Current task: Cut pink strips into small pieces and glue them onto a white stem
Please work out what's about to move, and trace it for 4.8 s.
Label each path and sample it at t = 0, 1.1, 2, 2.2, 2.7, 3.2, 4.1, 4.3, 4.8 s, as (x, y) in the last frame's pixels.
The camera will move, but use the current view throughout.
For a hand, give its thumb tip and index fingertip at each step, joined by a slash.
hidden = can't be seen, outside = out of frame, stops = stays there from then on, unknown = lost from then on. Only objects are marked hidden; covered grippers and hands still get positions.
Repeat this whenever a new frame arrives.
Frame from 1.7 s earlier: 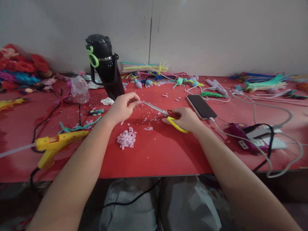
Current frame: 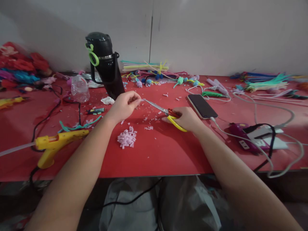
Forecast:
scissors with yellow and red handles: (167, 112) (166, 111) (166, 111) (166, 111) (167, 111) (167, 112) (167, 112) (167, 111) (178, 96)
small pink pipe cleaner piece: (142, 100) (143, 98) (144, 97) (143, 97) (143, 98) (144, 98) (144, 98) (143, 97) (159, 111)
left hand: (154, 99)/(153, 101) (155, 96)/(152, 99) (155, 97)/(153, 99) (155, 97)/(154, 99) (155, 98)/(153, 100) (156, 98)/(153, 100) (156, 97)/(154, 100) (155, 97)/(153, 99) (170, 109)/(167, 112)
right hand: (175, 117)/(190, 117) (174, 115)/(188, 116) (174, 116)/(189, 115) (174, 116)/(189, 116) (176, 115)/(190, 115) (174, 117)/(190, 116) (175, 117)/(190, 116) (174, 116)/(190, 116) (175, 108)/(183, 109)

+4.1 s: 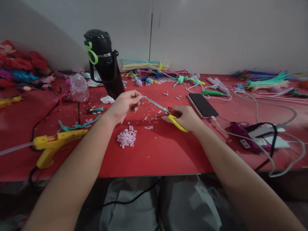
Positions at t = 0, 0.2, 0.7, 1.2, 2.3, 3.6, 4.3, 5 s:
scissors with yellow and red handles: (167, 111) (167, 110) (178, 95) (180, 94) (182, 96) (167, 109) stops
small pink pipe cleaner piece: (143, 97) (143, 96) (159, 110) (161, 112) (161, 108) (142, 97) stops
left hand: (155, 96)/(153, 99) (155, 96)/(153, 98) (170, 108)/(167, 111) (172, 110)/(170, 112) (172, 106)/(169, 110) (153, 96)/(151, 99) stops
right hand: (175, 116)/(190, 115) (174, 115)/(190, 115) (175, 107)/(183, 108) (174, 109)/(183, 108) (176, 107)/(184, 108) (174, 115)/(188, 114) stops

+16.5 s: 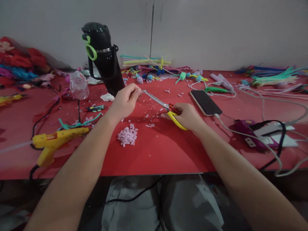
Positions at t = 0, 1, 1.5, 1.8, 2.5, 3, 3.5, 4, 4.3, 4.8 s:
small pink pipe cleaner piece: (143, 92) (143, 92) (142, 92) (142, 92) (142, 92) (142, 91) (141, 91) (141, 91) (141, 91) (127, 117)
left hand: (154, 89)/(151, 96) (153, 89)/(152, 96) (152, 88)/(151, 96) (152, 89)/(151, 96) (152, 88)/(151, 95) (153, 88)/(151, 95) (152, 88)/(151, 95) (152, 87)/(151, 95) (152, 88)/(151, 95) (140, 111)/(135, 112)

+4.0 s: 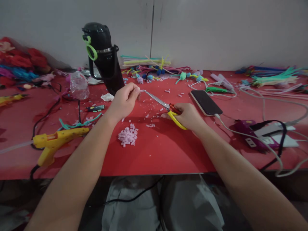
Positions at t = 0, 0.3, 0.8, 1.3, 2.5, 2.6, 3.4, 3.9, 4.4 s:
scissors with yellow and red handles: (168, 107) (168, 107) (170, 105) (169, 106) (176, 97) (173, 99) (179, 93) (182, 92) (179, 94)
small pink pipe cleaner piece: (141, 91) (141, 91) (127, 117) hidden hidden hidden hidden hidden hidden
small pink pipe cleaner piece: hidden hidden hidden hidden (160, 115) (161, 115) (162, 112) (165, 110) (164, 109)
left hand: (152, 87)/(151, 95) (152, 88)/(151, 95) (140, 111)/(135, 112) unknown
right hand: (174, 114)/(191, 113) (174, 113)/(191, 113) (175, 112)/(193, 112) (176, 111)/(194, 111) (175, 112)/(186, 109) (174, 114)/(185, 110) (176, 109)/(187, 108) (178, 106)/(188, 106) (175, 107)/(185, 108)

